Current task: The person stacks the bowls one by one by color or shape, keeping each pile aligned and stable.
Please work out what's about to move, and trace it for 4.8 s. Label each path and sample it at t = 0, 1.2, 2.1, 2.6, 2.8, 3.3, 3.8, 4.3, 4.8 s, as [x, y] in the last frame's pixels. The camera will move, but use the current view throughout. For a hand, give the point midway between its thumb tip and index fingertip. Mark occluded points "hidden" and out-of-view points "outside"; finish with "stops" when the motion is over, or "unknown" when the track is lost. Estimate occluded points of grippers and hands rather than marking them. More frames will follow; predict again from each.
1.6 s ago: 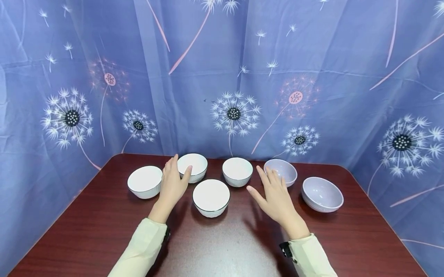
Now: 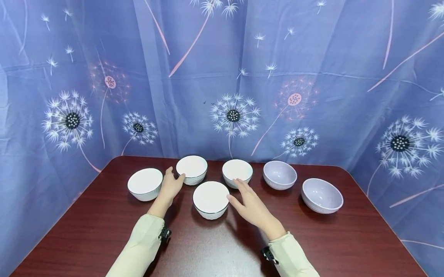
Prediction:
white bowl with dark rim: [191, 170] [191, 170] [192, 171] [192, 170] [192, 170] [192, 170] [192, 168] [196, 165] [204, 165]
left hand: [179, 171] [181, 172] [184, 174] [182, 172] [182, 172] [181, 173] [180, 171] [184, 166] [192, 164]
right hand: [233, 188] [228, 192] [227, 194] [226, 195] [226, 195] [227, 195] [226, 196] [224, 195] [222, 198]

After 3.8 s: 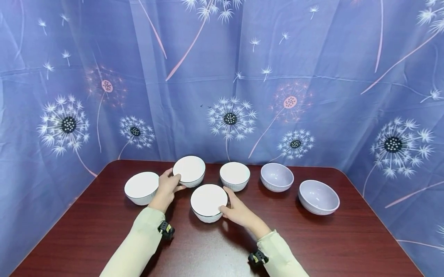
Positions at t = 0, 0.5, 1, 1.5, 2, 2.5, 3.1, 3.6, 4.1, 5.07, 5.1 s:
white bowl with dark rim: [189, 171] [193, 167] [202, 168] [208, 175] [211, 186] [209, 191] [210, 195] stops
left hand: [178, 173] [181, 169] [190, 167] [196, 171] [200, 177] [198, 181] [200, 184] stops

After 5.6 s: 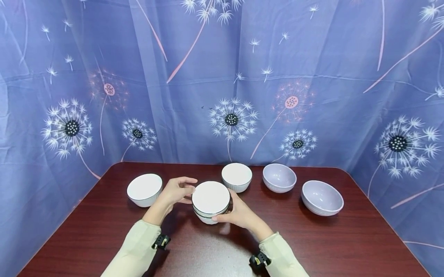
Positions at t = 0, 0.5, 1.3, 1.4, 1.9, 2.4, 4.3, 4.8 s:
left hand: [198, 186] [197, 186] [197, 184] [197, 184] [190, 176] [162, 164] [133, 191] [133, 192]

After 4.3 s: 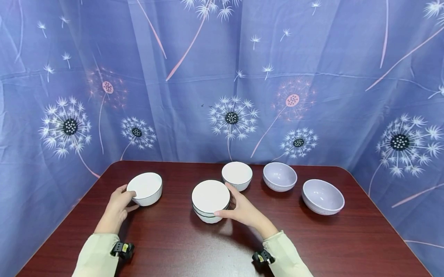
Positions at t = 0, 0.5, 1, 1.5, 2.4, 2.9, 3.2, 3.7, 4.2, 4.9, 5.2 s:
white bowl with dark rim: [145, 189] [145, 189] [146, 189] [151, 186] [161, 178] [171, 173] [180, 171] [195, 171] [205, 178] [212, 188] [213, 190]
left hand: [132, 190] [133, 191] [134, 191] [139, 187] [148, 178] [159, 173] [167, 170] [182, 169] [193, 174] [200, 180] [201, 183]

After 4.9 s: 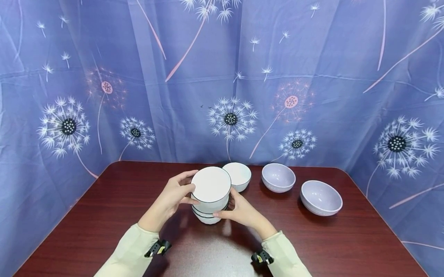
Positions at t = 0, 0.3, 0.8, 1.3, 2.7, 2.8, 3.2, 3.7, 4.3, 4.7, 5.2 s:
left hand: [199, 181] [200, 183] [199, 184] [199, 184] [195, 187] [195, 187] [196, 188] [199, 193] [200, 197] stops
right hand: [219, 197] [219, 197] [219, 198] [219, 198] [219, 198] [219, 198] [219, 197] [220, 197] [224, 198] [226, 198] [228, 195]

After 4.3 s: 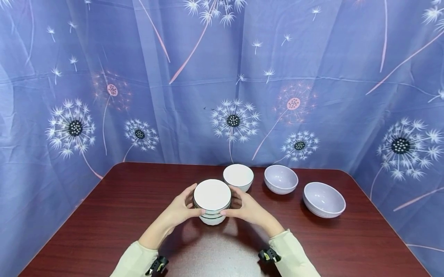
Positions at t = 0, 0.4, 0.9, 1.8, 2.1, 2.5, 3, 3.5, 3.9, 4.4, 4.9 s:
right hand: [227, 199] [229, 199] [231, 196] [248, 178] stops

